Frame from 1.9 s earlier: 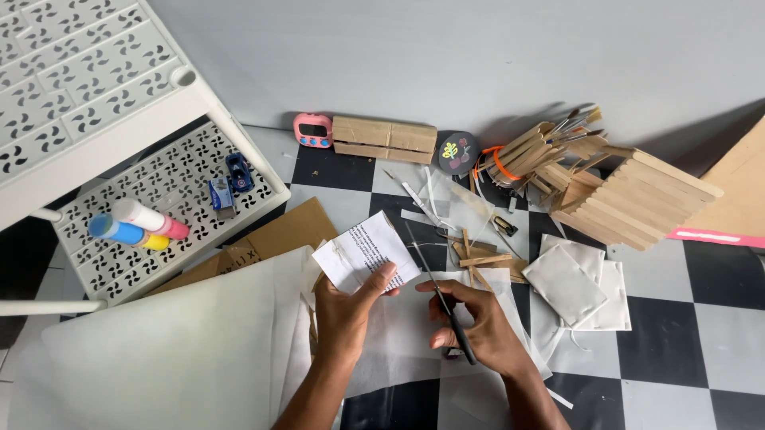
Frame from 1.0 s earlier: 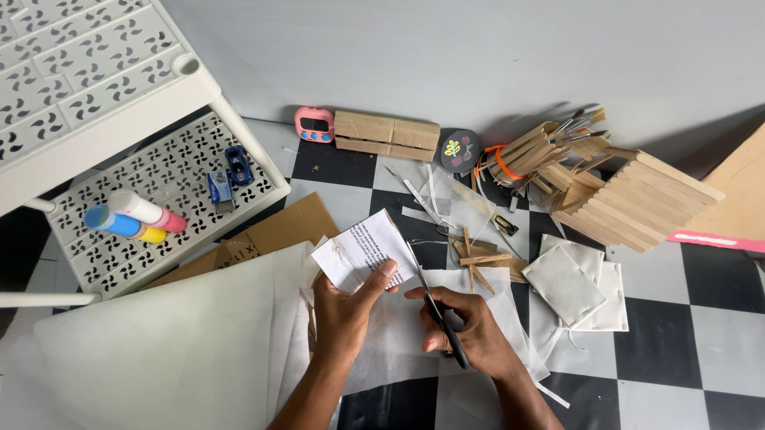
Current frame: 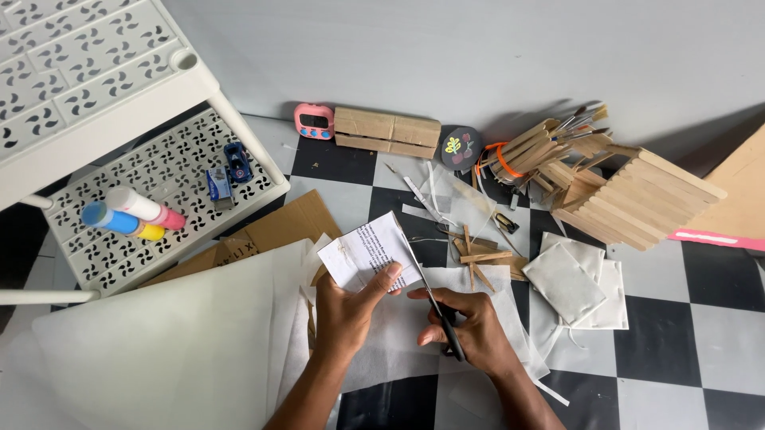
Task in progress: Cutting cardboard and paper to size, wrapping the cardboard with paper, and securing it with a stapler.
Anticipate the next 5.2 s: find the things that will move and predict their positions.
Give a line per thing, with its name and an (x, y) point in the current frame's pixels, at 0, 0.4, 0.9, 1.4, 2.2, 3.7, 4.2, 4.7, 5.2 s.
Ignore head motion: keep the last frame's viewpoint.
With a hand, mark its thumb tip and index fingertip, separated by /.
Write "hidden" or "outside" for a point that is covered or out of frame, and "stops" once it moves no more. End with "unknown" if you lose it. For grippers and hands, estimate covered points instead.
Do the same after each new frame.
small cardboard square with white printed side: (369, 256) (376, 259) (388, 270) (408, 284) (418, 292) (403, 260) (386, 237) stops
black-handled scissors: (432, 296) (434, 300) (439, 303) (449, 297) (484, 299) (474, 279) (437, 309) stops
left hand: (394, 274)/(389, 259) (403, 280)/(400, 270) (412, 291)/(410, 282) (427, 307)/(425, 299) (369, 283)/(374, 255) (412, 283)/(409, 276) (403, 261)/(397, 248) (407, 263)/(402, 255) (405, 263)/(400, 255)
right hand: (416, 342)/(411, 299) (415, 345)/(411, 301) (417, 340)/(419, 307) (421, 328)/(431, 309) (453, 300)/(466, 264) (427, 311)/(435, 279) (431, 358)/(404, 305) stops

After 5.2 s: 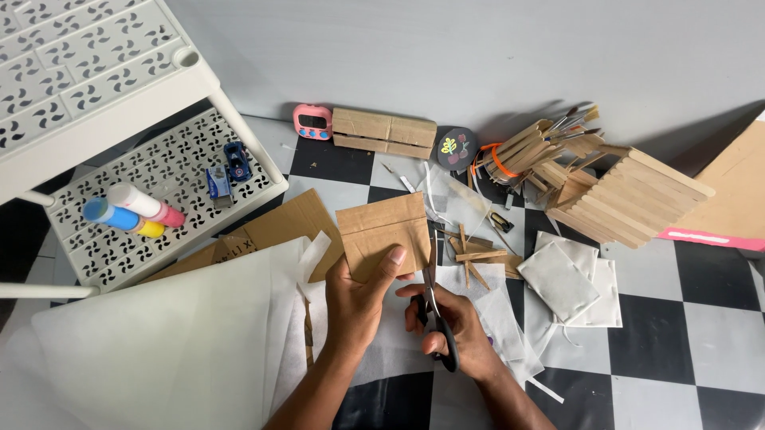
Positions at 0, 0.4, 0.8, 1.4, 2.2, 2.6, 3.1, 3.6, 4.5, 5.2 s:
small cardboard square with white printed side: (384, 235) (384, 237) (384, 236) (388, 242) (409, 268) (359, 260) (345, 282) (379, 305) (505, 275) (474, 290)
black-handled scissors: (432, 302) (431, 301) (429, 297) (431, 291) (444, 277) (453, 263) (480, 255) (483, 264) stops
thin white paper sheet: (396, 334) (396, 334) (396, 334) (396, 334) (396, 334) (396, 334) (396, 334) (396, 334) (402, 317) (311, 311)
left hand: (400, 259)/(395, 251) (401, 259)/(396, 252) (401, 259)/(398, 255) (406, 265)/(402, 263) (418, 287)/(413, 293) (358, 282)/(360, 266) (327, 278)/(342, 257) (369, 306)/(370, 286) (391, 280)/(384, 287) (278, 272)/(273, 264)
right hand: (429, 350)/(399, 299) (421, 341)/(400, 300) (414, 338)/(403, 300) (411, 332)/(409, 298) (421, 308)/(430, 303) (450, 296)/(475, 259) (475, 278)/(505, 268) (422, 317)/(425, 276) (484, 315)/(508, 275) (460, 319)/(476, 295)

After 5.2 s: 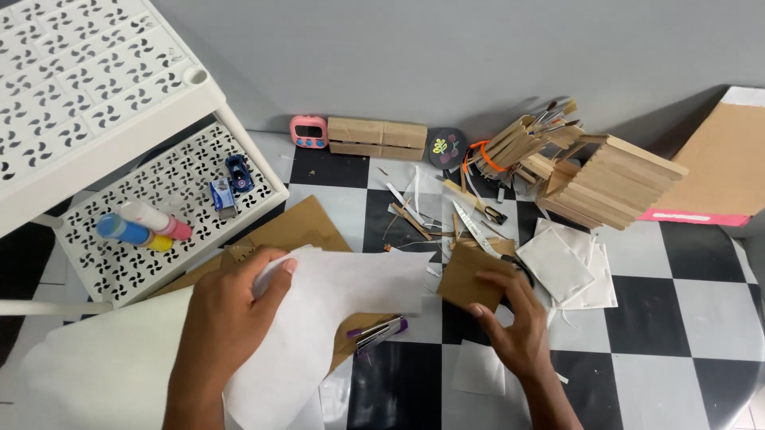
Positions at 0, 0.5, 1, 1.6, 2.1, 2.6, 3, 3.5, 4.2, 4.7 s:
small cardboard square with white printed side: (475, 279) (371, 326) (443, 284) (437, 299) (433, 311) (460, 311) (447, 314) (418, 299) stops
thin white paper sheet: (320, 311) (304, 261) (358, 250) (404, 243) (414, 245) (406, 246) (393, 248) stops
left hand: (289, 273)/(283, 266) (233, 255)/(243, 255) (307, 265)/(302, 249) (309, 286)/(353, 264) (392, 309)/(400, 283) (336, 311)/(303, 292) (381, 296)/(398, 304) (374, 302)/(398, 286) (401, 315)/(410, 302) (388, 312)/(405, 310)
right hand: (464, 308)/(477, 284) (393, 346)/(374, 314) (431, 319)/(445, 278) (447, 293)/(447, 279) (459, 283)/(450, 271) (456, 285)/(452, 275) (436, 296)/(435, 286) (433, 324)/(435, 326) (429, 316)/(459, 276) (433, 312)/(447, 275)

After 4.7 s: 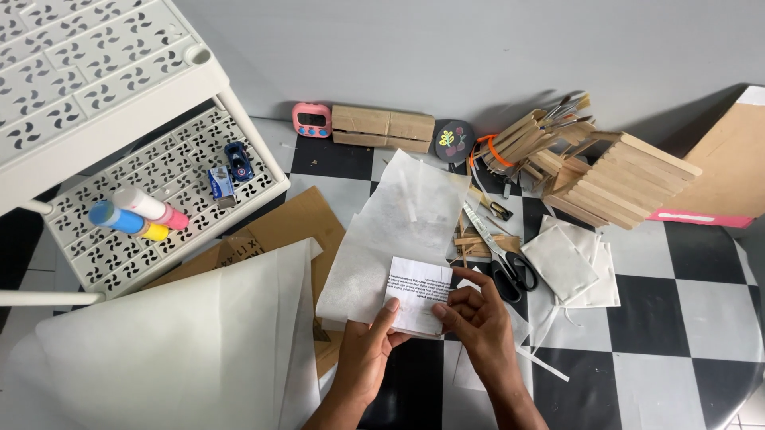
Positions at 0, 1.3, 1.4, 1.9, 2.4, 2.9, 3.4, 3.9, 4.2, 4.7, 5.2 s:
small cardboard square with white printed side: (417, 295) (405, 318) (404, 318) (404, 317) (405, 320) (407, 312) (408, 307) stops
left hand: (392, 308)/(409, 306) (382, 316)/(381, 301) (382, 316)/(379, 298) (380, 313)/(381, 298) (385, 317)/(381, 313) (387, 313)/(369, 288) (383, 308)/(370, 284) (386, 307)/(361, 278) (385, 307)/(362, 280) (392, 322)/(368, 280) (391, 319)/(371, 284)
right hand: (438, 310)/(454, 272) (431, 307)/(431, 304) (430, 307)/(430, 303) (430, 308)/(431, 303) (434, 304)/(431, 295) (433, 295)/(436, 279) (435, 290)/(438, 275) (437, 291)/(441, 275) (437, 289)/(439, 274) (439, 288)/(443, 274) (439, 289)/(444, 267)

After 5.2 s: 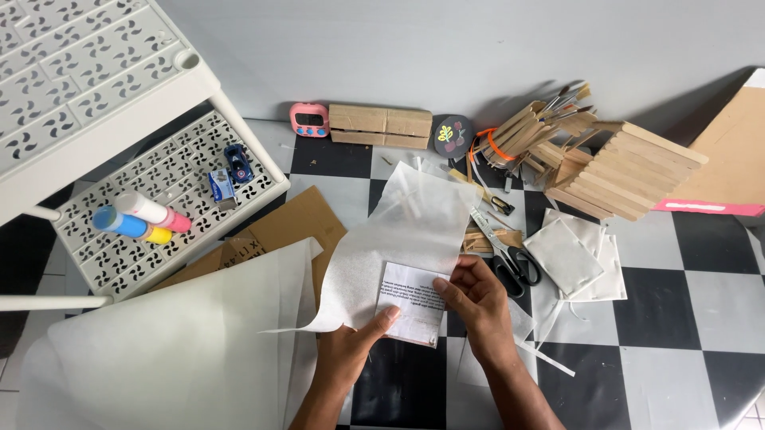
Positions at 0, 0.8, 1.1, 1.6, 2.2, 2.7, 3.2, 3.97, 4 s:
small cardboard square with white printed side: (411, 305) (398, 297) (381, 278) (384, 261) (397, 274) (387, 271) (400, 274) (396, 290) (396, 289)
thin white paper sheet: (399, 241) (378, 242) (360, 236) (360, 237) (356, 248) (352, 249) (359, 252) (447, 268) (448, 268)
small purple stapler: hidden (447, 300) (424, 298) (427, 305) (422, 314) (429, 313) (458, 303) (417, 362) (416, 363)
left hand: (390, 317)/(371, 282) (378, 311)/(355, 279) (363, 298)/(343, 275) (371, 284)/(360, 268) (386, 298)/(387, 292) (377, 296)/(374, 287) (391, 302)/(387, 286) (393, 307)/(406, 319) (393, 307)/(405, 320)
right hand: (439, 286)/(444, 264) (462, 278)/(461, 270) (414, 308)/(415, 280) (416, 324)/(416, 291) (423, 316)/(402, 296) (427, 319)/(411, 301) (435, 298)/(437, 296) (417, 335)/(407, 317) (414, 339)/(405, 318)

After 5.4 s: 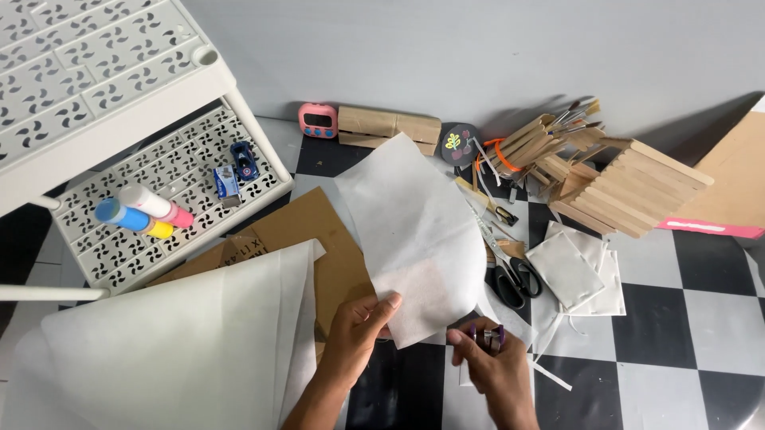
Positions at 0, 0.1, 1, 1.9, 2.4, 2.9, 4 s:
thin white paper sheet: (414, 239) (411, 238) (414, 242) (413, 251) (423, 256) stops
small purple stapler: (486, 339) (485, 340) (484, 334) (468, 337) (440, 343) (427, 343) (430, 343)
left hand: (395, 302)/(409, 300) (396, 298)/(390, 332) (399, 306)/(417, 309) (411, 321)/(403, 329) (409, 322)/(409, 319) (412, 331)/(410, 326) (409, 332)/(408, 332)
right hand: (450, 330)/(455, 341) (459, 330)/(453, 328) (456, 323)/(464, 337) (447, 332)/(444, 331) (446, 338)/(427, 337) (423, 354)/(424, 342) (426, 353)/(427, 345)

